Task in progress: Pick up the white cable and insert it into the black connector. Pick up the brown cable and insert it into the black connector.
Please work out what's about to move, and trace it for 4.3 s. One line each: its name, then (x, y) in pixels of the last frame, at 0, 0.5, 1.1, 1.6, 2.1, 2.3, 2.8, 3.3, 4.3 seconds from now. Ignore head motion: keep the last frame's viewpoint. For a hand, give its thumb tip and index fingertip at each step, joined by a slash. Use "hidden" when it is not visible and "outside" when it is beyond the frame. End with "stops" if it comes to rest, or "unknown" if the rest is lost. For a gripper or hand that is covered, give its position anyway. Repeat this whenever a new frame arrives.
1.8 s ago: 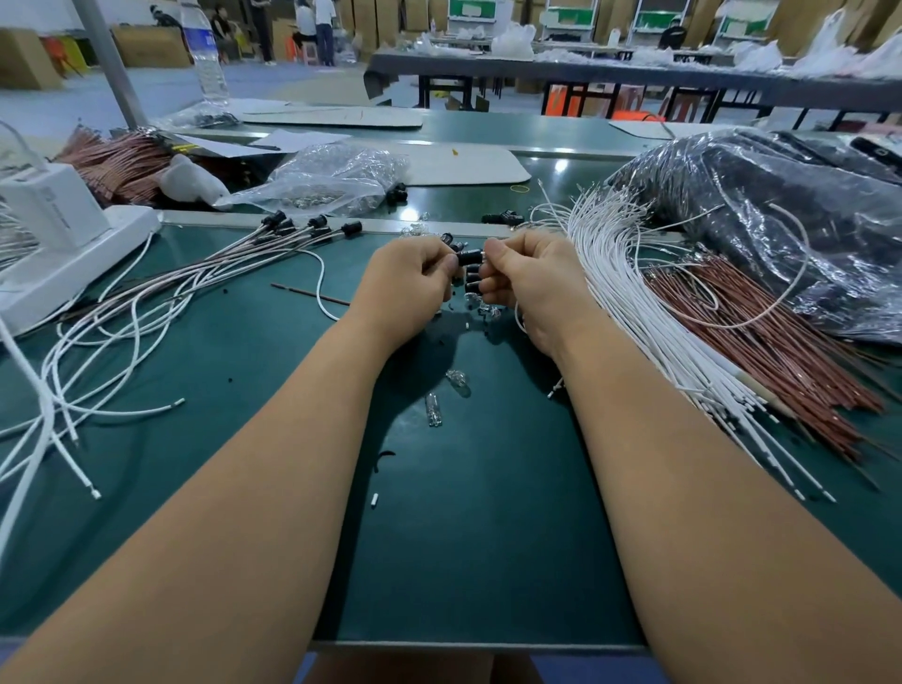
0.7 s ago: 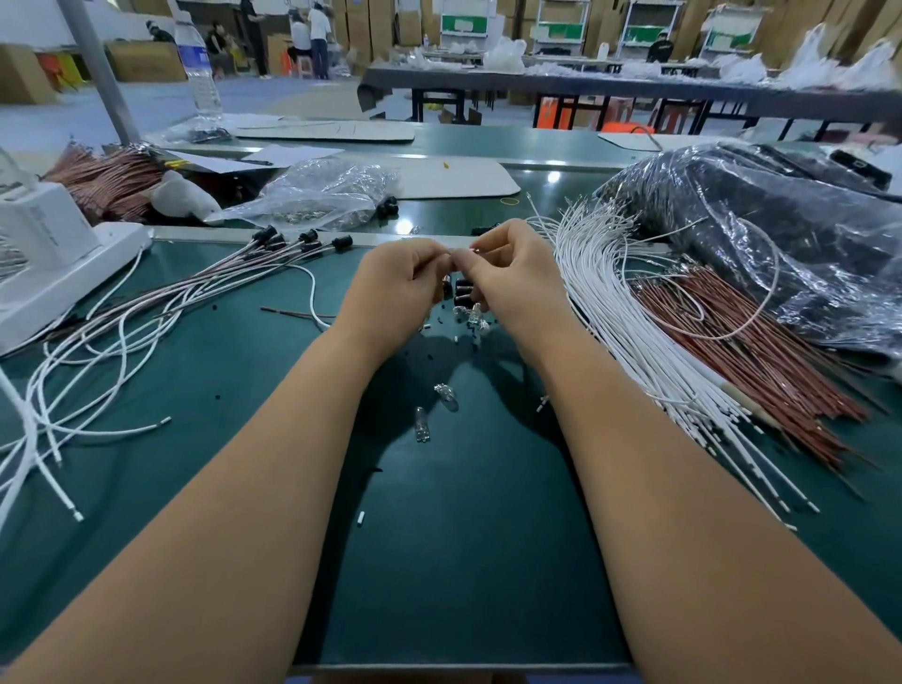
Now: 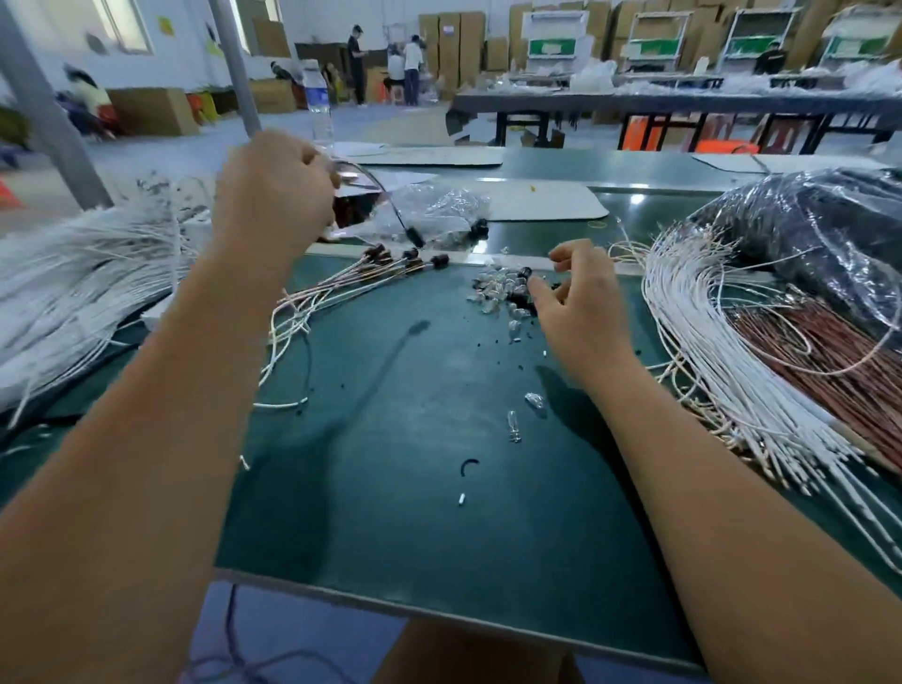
black connector with white and brown cables attached: (369, 178) (297, 275) (273, 311) stops
single white cable: hidden hidden hidden hidden (635, 255) (647, 306) (579, 250) (563, 236) (585, 262)
bundle of white cables: (712, 346) (712, 346) (696, 270) (696, 309) (649, 350) (654, 362) stops
left hand: (323, 158)/(333, 182) (277, 281)/(282, 264) (517, 300)/(543, 309) (511, 287)/(538, 289) (636, 332)/(634, 338) (654, 331)/(647, 326) (587, 296)/(592, 308) (559, 264)/(563, 252) (549, 317)/(563, 306)
right hand: (531, 274)/(549, 256) (603, 266)/(597, 259) (682, 321)/(678, 317) (675, 281)/(667, 291) (647, 241)/(640, 238) (684, 225)/(671, 217) (611, 246)/(602, 240) (569, 286)/(570, 314) (602, 270)/(615, 306)

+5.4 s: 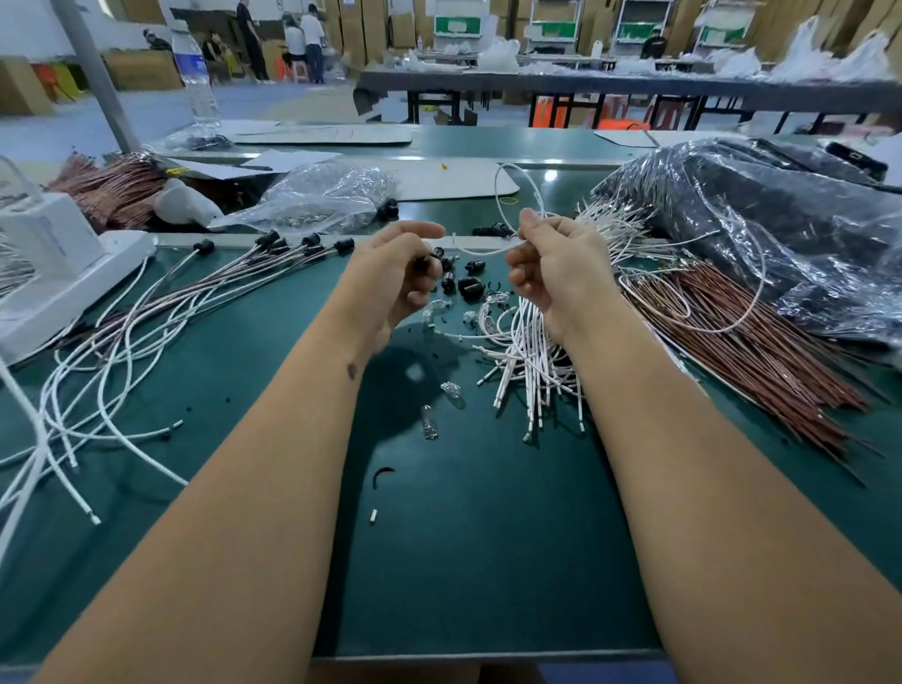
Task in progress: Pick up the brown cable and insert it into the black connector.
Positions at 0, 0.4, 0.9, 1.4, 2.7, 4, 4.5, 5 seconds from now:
single white cable: (513, 165) (503, 168) (491, 164) (486, 153) (493, 158) (502, 157) stops
black connector: (421, 264) (450, 266) (455, 257) (445, 238) (456, 245) (467, 255) (462, 261) (463, 262)
left hand: (424, 257)/(442, 239) (453, 241)/(450, 271) (450, 248)/(465, 256) (435, 226)/(452, 241) (449, 256)/(455, 237) (464, 272)/(465, 252) (455, 274)/(456, 255) (460, 278)/(459, 258)
right hand: (521, 214)/(522, 231) (508, 216)/(507, 236) (472, 254)/(478, 248) (465, 242)/(474, 234) (471, 247)/(482, 238) (488, 238)/(506, 237) (481, 247)/(505, 250) (476, 252)/(503, 254)

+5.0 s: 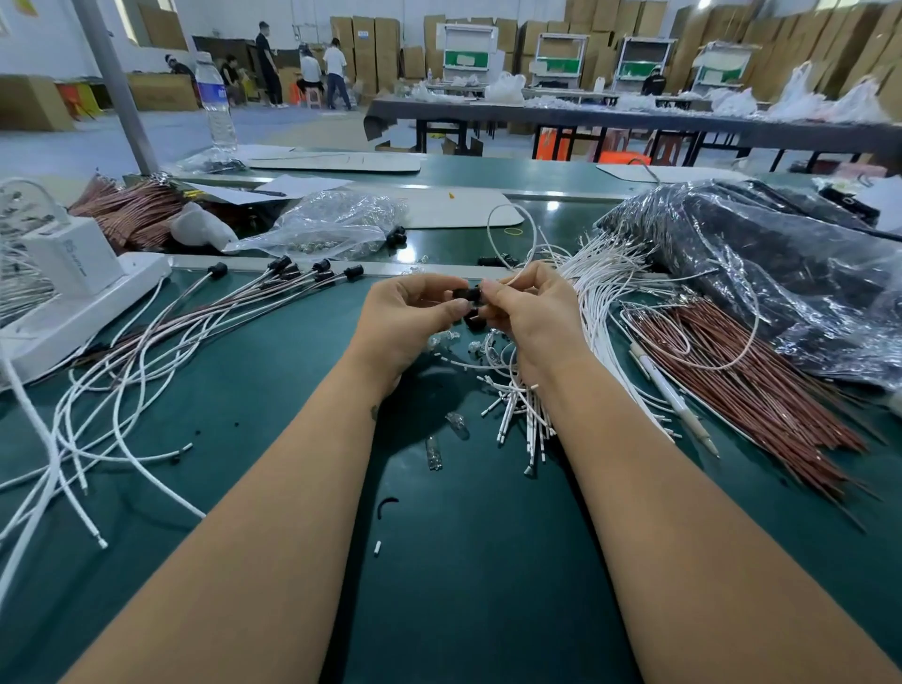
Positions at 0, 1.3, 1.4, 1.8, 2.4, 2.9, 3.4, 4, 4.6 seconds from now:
single white cable: (510, 205) (499, 209) (495, 207) (492, 212) (442, 294) (394, 302) (312, 392) (307, 391) (293, 395)
black connector: (469, 295) (468, 297) (469, 296) (466, 304) (470, 292) (530, 277) (469, 298) (467, 287) (461, 290)
left hand: (466, 310)/(466, 290) (469, 311)/(474, 287) (471, 313)/(476, 287) (455, 303)/(473, 303) (391, 274)/(399, 248) (368, 301)/(382, 312) (417, 301)/(443, 286) (449, 291)/(456, 288) (445, 291)/(448, 293)
right hand: (482, 285)/(508, 288) (469, 282)/(495, 292) (471, 279)/(492, 290) (466, 306)/(474, 291) (470, 290)/(482, 286) (527, 276)/(538, 273) (472, 299)/(478, 290) (478, 285)/(480, 284) (478, 275)/(476, 294)

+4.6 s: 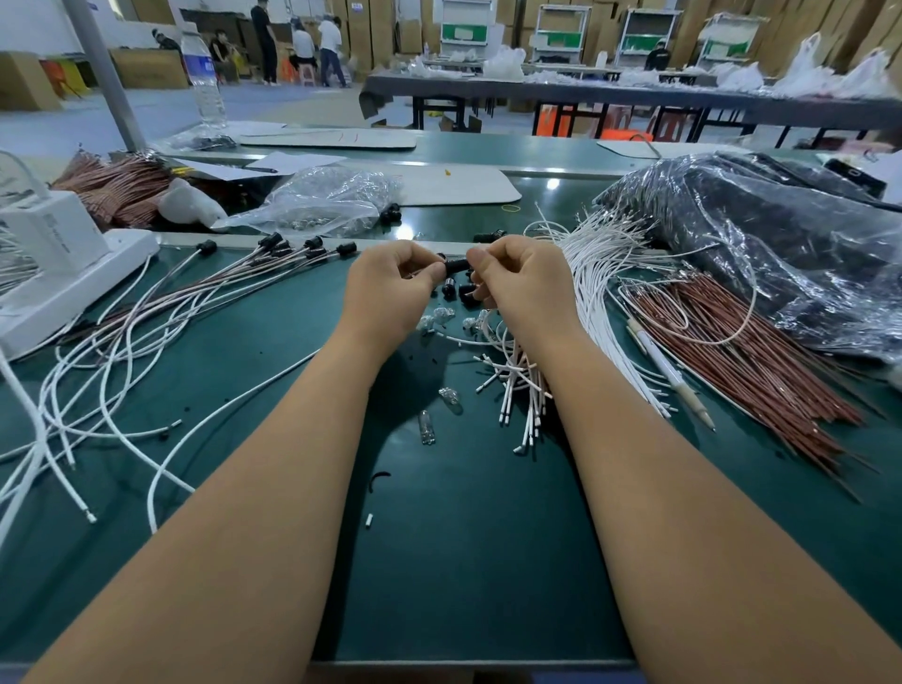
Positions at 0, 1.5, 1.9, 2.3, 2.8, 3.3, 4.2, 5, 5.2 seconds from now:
single white cable: (285, 372) (266, 373) (280, 362) (285, 362) (289, 359) (285, 374) (285, 365) stops
black connector: (457, 265) (458, 260) (464, 270) (470, 271) (475, 275) (421, 227) (458, 252) (461, 273) (462, 269)
single brown cable: hidden hidden hidden hidden (614, 234) (494, 207) (555, 235) (563, 232) (547, 230)
left hand: (440, 266)/(443, 268) (442, 266)/(442, 266) (453, 275)/(453, 274) (458, 275)/(458, 275) (461, 277)/(460, 279) (408, 233)/(408, 236) (444, 259)/(445, 260) (448, 275)/(450, 277) (447, 272)/(449, 277)
right hand: (473, 249)/(471, 268) (483, 255)/(478, 259) (584, 239)/(567, 237) unknown

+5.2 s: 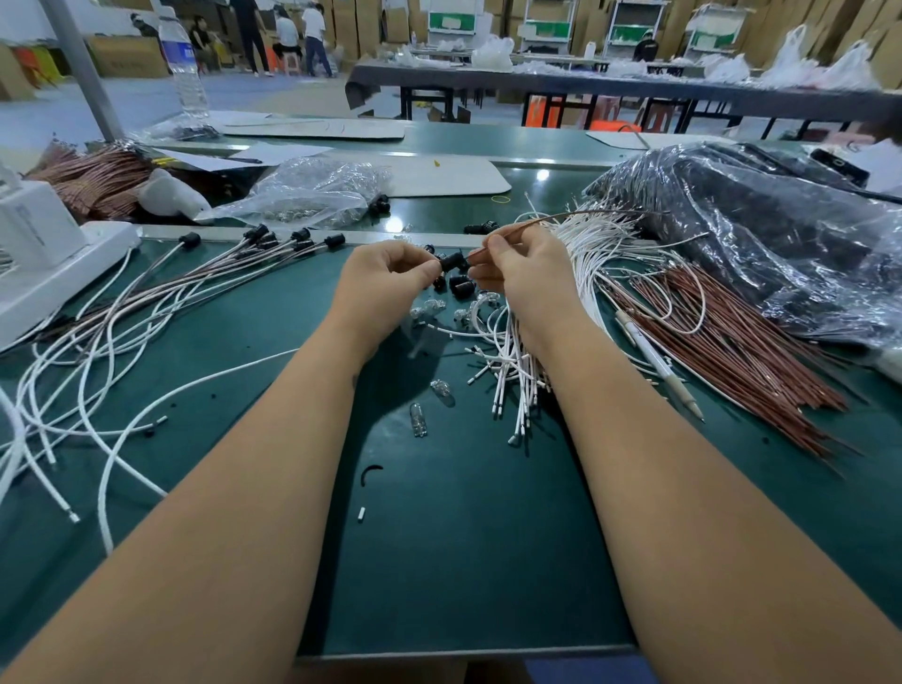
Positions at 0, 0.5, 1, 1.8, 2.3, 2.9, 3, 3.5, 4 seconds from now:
single white cable: (268, 358) (268, 362) (234, 322) (263, 365) (263, 369) (259, 369) (258, 368) (263, 368) (255, 372)
black connector: (452, 261) (456, 252) (491, 235) (460, 253) (459, 252) (456, 252) (456, 252) (458, 250) (446, 253)
single brown cable: (537, 220) (535, 229) (454, 248) (310, 327) (307, 326) (304, 329) (303, 329) (307, 333) (295, 338)
left hand: (437, 264)/(439, 268) (440, 258)/(443, 261) (381, 269)/(385, 272) (439, 264)/(436, 282) (439, 257)/(439, 264) stops
right hand: (492, 240)/(487, 243) (468, 233)/(447, 250) (494, 231)/(491, 233) (484, 231)/(480, 248) (484, 239)/(479, 245) (481, 240)/(478, 244) (481, 241)/(476, 245) (474, 243)/(470, 249) (453, 250)/(457, 255)

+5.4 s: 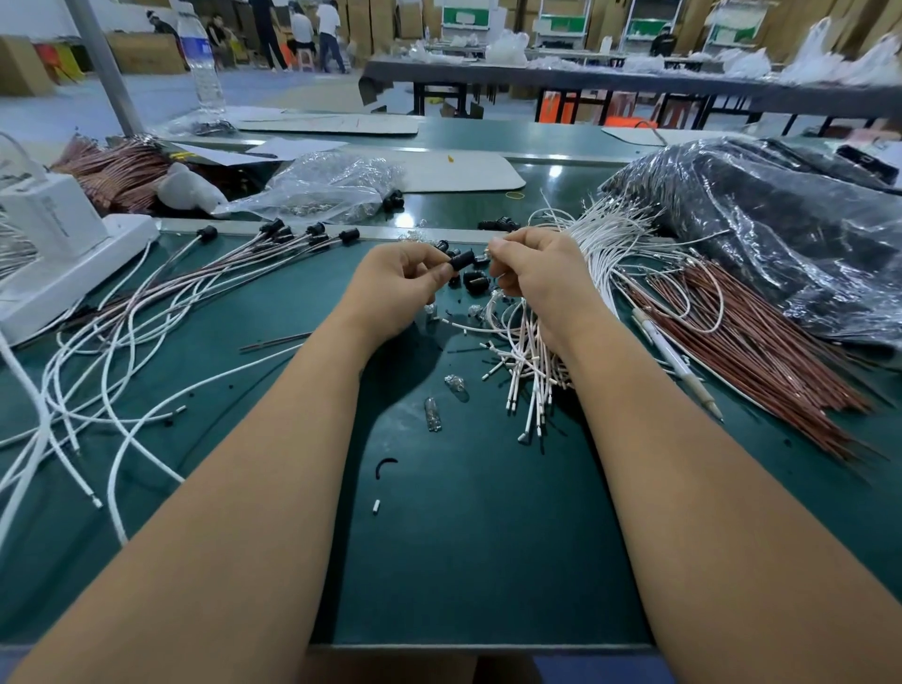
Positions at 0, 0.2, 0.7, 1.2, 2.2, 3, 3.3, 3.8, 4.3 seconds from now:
single white cable: (268, 358) (268, 358) (268, 357) (269, 354) (271, 354) (280, 356) (280, 355) (279, 359) (240, 339)
black connector: (462, 260) (465, 262) (468, 264) (461, 274) (471, 260) (475, 246) (474, 250) (478, 252) (515, 229)
single brown cable: (297, 337) (296, 338) (297, 338) (296, 338) (304, 335) (312, 339) (315, 340) (311, 348) (441, 255)
left hand: (449, 271)/(456, 275) (451, 272)/(457, 274) (453, 273)/(457, 279) (447, 279)/(451, 291) (454, 264)/(462, 279) (458, 254)/(465, 271) (459, 254)/(468, 268) (461, 259)/(472, 273) (406, 270)/(429, 282)
right hand: (490, 244)/(489, 256) (490, 245)/(489, 260) (491, 244)/(487, 257) (473, 260)/(476, 277) (481, 242)/(487, 258) (500, 230)/(477, 235) (481, 246)/(480, 243) (492, 239)/(484, 243) (533, 224)/(524, 220)

